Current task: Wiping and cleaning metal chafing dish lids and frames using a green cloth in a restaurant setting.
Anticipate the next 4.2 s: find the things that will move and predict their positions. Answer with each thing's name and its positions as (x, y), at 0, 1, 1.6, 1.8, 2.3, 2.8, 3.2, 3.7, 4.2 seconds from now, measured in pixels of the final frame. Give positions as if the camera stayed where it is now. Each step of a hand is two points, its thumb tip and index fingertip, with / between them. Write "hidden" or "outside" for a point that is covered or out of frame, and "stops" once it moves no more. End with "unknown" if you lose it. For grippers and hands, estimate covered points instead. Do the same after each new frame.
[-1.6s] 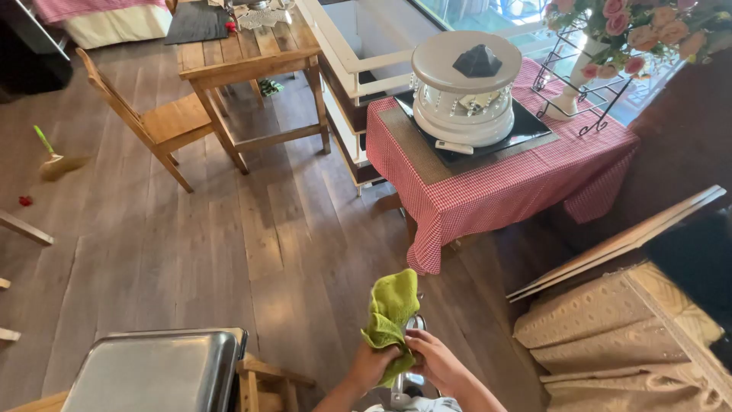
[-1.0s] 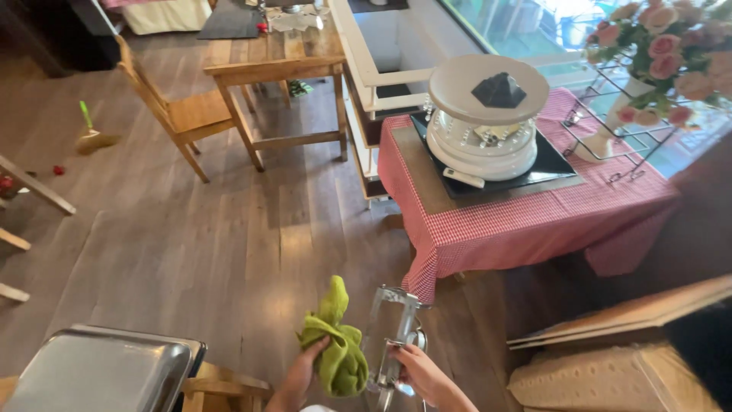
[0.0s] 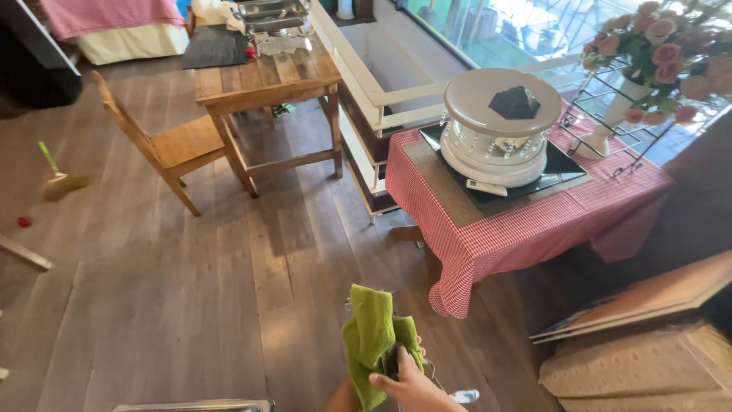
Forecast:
green cloth: (375, 341) (412, 368) outside outside outside outside outside outside outside
metal chafing dish frame: (395, 366) (389, 347) (457, 399) outside outside outside outside outside outside
left hand: (357, 399)/(378, 393) (412, 351)/(432, 368) outside outside outside outside outside outside outside
right hand: (372, 378)/(393, 344) outside outside outside outside outside outside outside outside

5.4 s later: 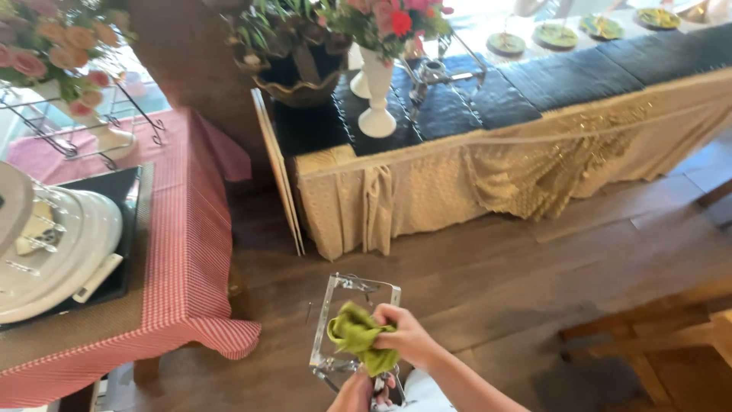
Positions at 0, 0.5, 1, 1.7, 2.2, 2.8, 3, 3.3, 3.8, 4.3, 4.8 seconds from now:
green cloth: (363, 335) (363, 275) (336, 217) (337, 227) (338, 248) (327, 265) (321, 243) (320, 223) (287, 246) (218, 346) (202, 354)
metal chafing dish frame: (352, 320) (343, 254) (334, 192) (315, 189) (322, 212) (293, 213) (288, 188) (271, 228) (244, 258) (169, 381) outside
right hand: (375, 343)/(386, 327) (382, 239)/(365, 247) (336, 203)/(327, 200) (321, 201)/(323, 213) (317, 230)/(313, 235) (307, 265)/(299, 248) (301, 230)/(304, 229) (305, 188)/(306, 196) (271, 204)/(272, 214) (184, 295)/(184, 311) (164, 308)/(159, 328)

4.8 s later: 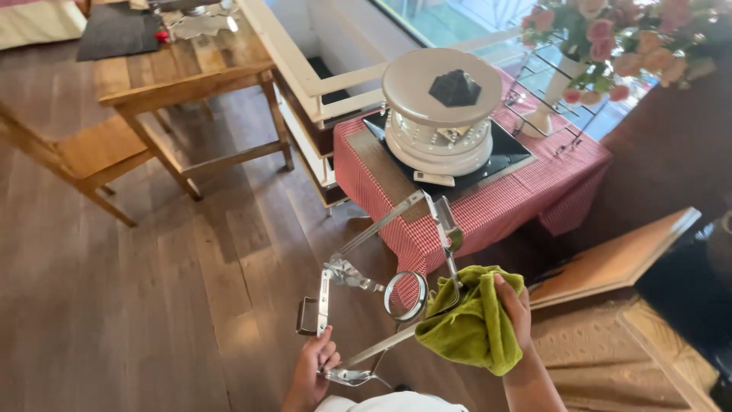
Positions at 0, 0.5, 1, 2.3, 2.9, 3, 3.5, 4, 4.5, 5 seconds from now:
green cloth: (475, 320) (516, 260) (412, 276) (414, 396) outside outside outside outside outside outside
metal chafing dish frame: (387, 292) (349, 288) (287, 375) outside outside outside outside outside outside outside
left hand: (322, 331)/(329, 331) (279, 355)/(286, 365) outside outside outside outside outside outside outside outside
right hand: (498, 276)/(480, 278) (483, 274)/(475, 271) (429, 270)/(424, 259) (412, 353)/(405, 344) outside outside (472, 405)/outside outside outside outside

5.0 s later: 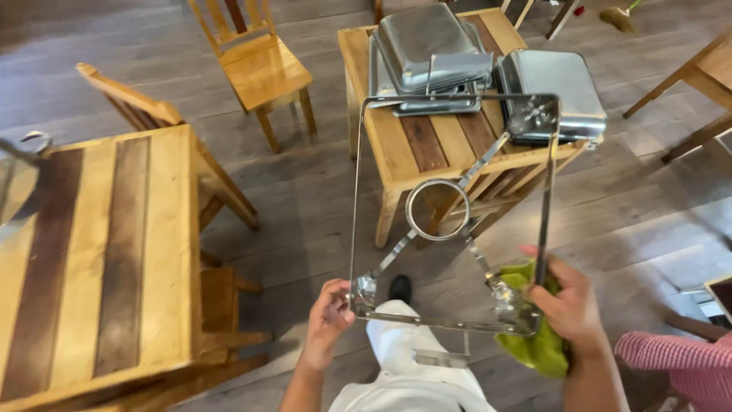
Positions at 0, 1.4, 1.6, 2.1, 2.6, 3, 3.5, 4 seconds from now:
green cloth: (532, 326) (484, 177) (503, 176) (479, 191) (489, 180) (492, 172) (484, 90) (490, 155)
metal chafing dish frame: (444, 212) (445, 91) (439, 101) (461, 100) (469, 85) (482, 84) (491, 85) (485, 85)
left hand: (351, 315)/(348, 284) (365, 83)/(368, 84) (364, 87)/(366, 88) (399, 105)/(399, 107) (444, 97)/(434, 101) (469, 83)/(457, 91) (454, 85)/(454, 90) (454, 97)/(448, 109)
right hand: (527, 290)/(520, 257) (537, 148)/(532, 147) (538, 134)/(533, 134) (511, 148)/(509, 148) (529, 141)/(528, 138) (538, 134)/(531, 130) (460, 46)/(454, 21) (515, 123)/(515, 109)

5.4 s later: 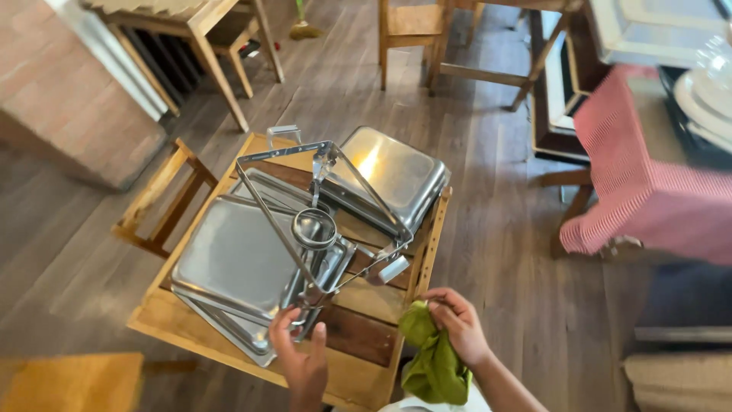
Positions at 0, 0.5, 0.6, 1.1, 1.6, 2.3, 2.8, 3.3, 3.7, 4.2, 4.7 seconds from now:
green cloth: (435, 357) (425, 358) (425, 366) outside outside outside outside outside outside outside outside
left hand: (319, 324)/(296, 311) (370, 384)/(353, 374) (376, 396)/(359, 382) outside outside outside outside outside outside outside outside
right hand: (433, 303)/(424, 297) (391, 376)/(380, 379) (394, 394)/(383, 395) outside outside outside outside outside outside outside outside

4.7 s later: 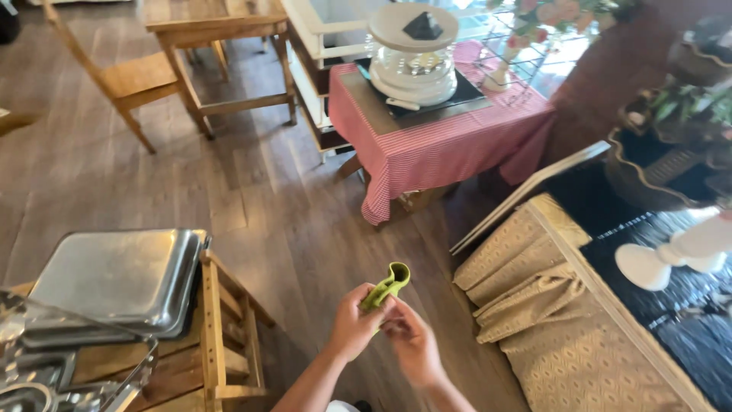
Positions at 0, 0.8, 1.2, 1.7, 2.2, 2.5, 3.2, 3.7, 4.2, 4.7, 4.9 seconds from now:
green cloth: (387, 288) (536, 396) outside outside outside outside outside outside outside outside outside
left hand: (391, 301)/(386, 302) (567, 375)/(581, 364) outside outside outside outside outside outside outside outside outside
right hand: (388, 333)/(390, 296) (573, 408)/(578, 387) outside outside outside outside outside outside outside outside outside

